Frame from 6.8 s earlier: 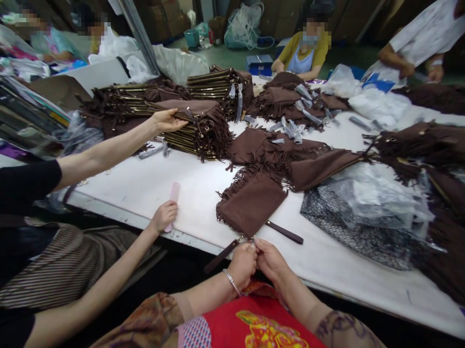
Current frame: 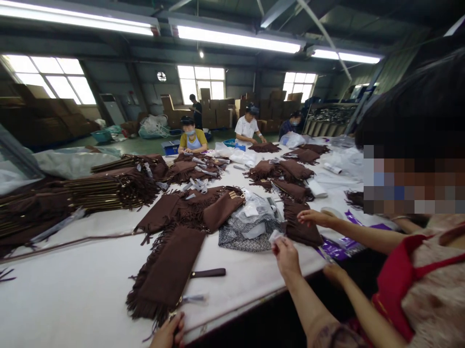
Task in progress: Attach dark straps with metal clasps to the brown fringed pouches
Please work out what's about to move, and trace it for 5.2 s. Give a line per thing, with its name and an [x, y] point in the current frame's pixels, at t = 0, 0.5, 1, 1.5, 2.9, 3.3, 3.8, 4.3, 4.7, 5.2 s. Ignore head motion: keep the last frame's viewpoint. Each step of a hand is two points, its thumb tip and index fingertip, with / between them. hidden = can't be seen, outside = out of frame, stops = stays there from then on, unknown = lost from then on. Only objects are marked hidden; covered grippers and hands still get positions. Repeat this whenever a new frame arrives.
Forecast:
dark strap with metal clasp: [169, 324] outside outside outside [189, 328] [198, 330] outside outside outside outside
clear plastic sleeve: [276, 238] [202, 346] [197, 320] [209, 330] [217, 344] [215, 347] [208, 346] outside [219, 347] outside
left hand: [186, 312]/[182, 319] [190, 318]/[196, 321] [194, 324]/[189, 332] [195, 316]/[194, 317] [200, 328]/[203, 326] [208, 341]/[209, 332] [206, 327]/[197, 337] [209, 347]/[211, 335] [206, 335]/[205, 343] outside
right hand: [276, 240]/[275, 243] [206, 332]/[199, 331] [198, 316]/[203, 325] [210, 320]/[213, 330] [217, 333]/[220, 342] [216, 336]/[221, 345] outside [218, 341]/outside [226, 341]/outside outside

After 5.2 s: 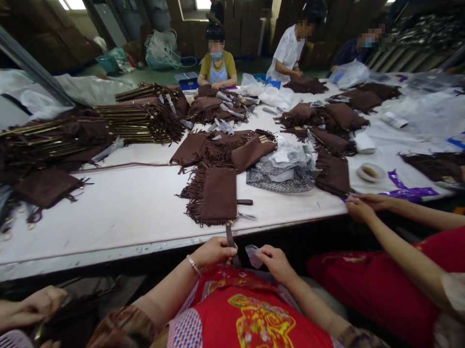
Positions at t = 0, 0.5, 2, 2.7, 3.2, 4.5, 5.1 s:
dark strap with metal clasp: [232, 247] [235, 239] [245, 249] [249, 245] [243, 242] [241, 236] [244, 239]
clear plastic sleeve: [254, 255] [245, 262] [250, 259] [252, 249] [244, 244] [243, 240] [246, 243]
left hand: [239, 253]/[238, 252] [238, 242]/[238, 242] [238, 227]/[235, 227] [240, 227]/[239, 229] [231, 223]/[235, 224] [234, 227]/[235, 230] [233, 224]/[234, 227]
right hand: [257, 254]/[256, 259] [248, 260]/[246, 263] [245, 241]/[243, 248] [241, 223]/[239, 232] [237, 231]/[237, 236] [238, 225]/[236, 224] [236, 219]/[236, 225]

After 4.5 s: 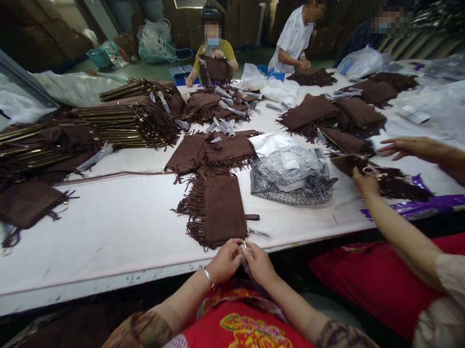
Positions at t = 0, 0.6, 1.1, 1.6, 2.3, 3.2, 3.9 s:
dark strap with metal clasp: [249, 266] [252, 272] [255, 267] [247, 263] [237, 262] [235, 258] [235, 283]
clear plastic sleeve: [251, 271] [256, 276] [257, 270] [248, 264] [238, 261] [238, 254] [235, 286]
left hand: [240, 255]/[241, 259] [239, 250]/[241, 255] [238, 243]/[240, 248] [234, 237]/[235, 239] [242, 262]/[241, 270] [238, 255]/[238, 265] [247, 266]/[244, 273]
right hand: [245, 251]/[242, 247] [242, 244]/[242, 251] [247, 245]/[245, 252] [239, 238]/[242, 248] [240, 233]/[243, 235] [253, 230]/[246, 239] [246, 233]/[246, 238]

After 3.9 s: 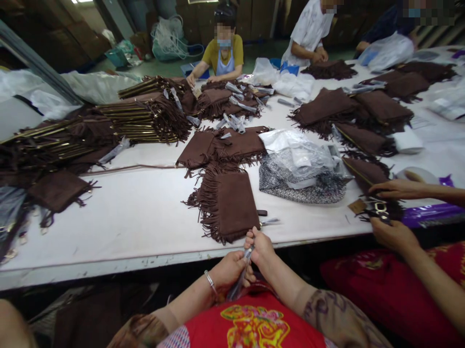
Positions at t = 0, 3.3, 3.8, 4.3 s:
dark strap with metal clasp: [241, 273] hidden hidden [240, 241]
clear plastic sleeve: [240, 276] hidden hidden [243, 239]
right hand: [252, 226]/[253, 231] [345, 167]/[348, 169] [387, 152]/[386, 157] [288, 222]/[288, 229]

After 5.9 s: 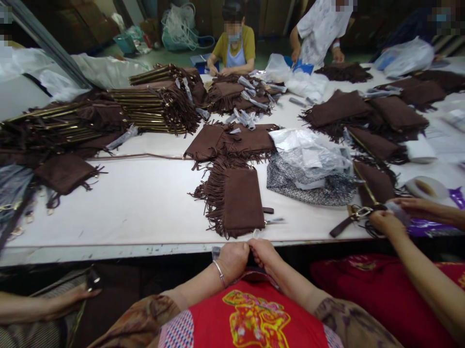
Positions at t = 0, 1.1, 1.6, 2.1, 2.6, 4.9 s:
dark strap with metal clasp: [248, 249] [246, 252] [243, 257] [242, 256] [247, 259] hidden
clear plastic sleeve: [248, 249] [249, 248] [243, 259] [242, 259] [249, 256] hidden
left hand: [248, 256]/[246, 253] [250, 247]/[249, 255] [251, 246]/[247, 252] [252, 242]/[249, 251] [248, 265]/[247, 275] [247, 209]/[254, 203]
right hand: [248, 242]/[253, 248] [251, 249]/[254, 253] [254, 241]/[252, 245] [260, 242]/[254, 246] [255, 234]/[256, 242] [282, 218]/[277, 216]

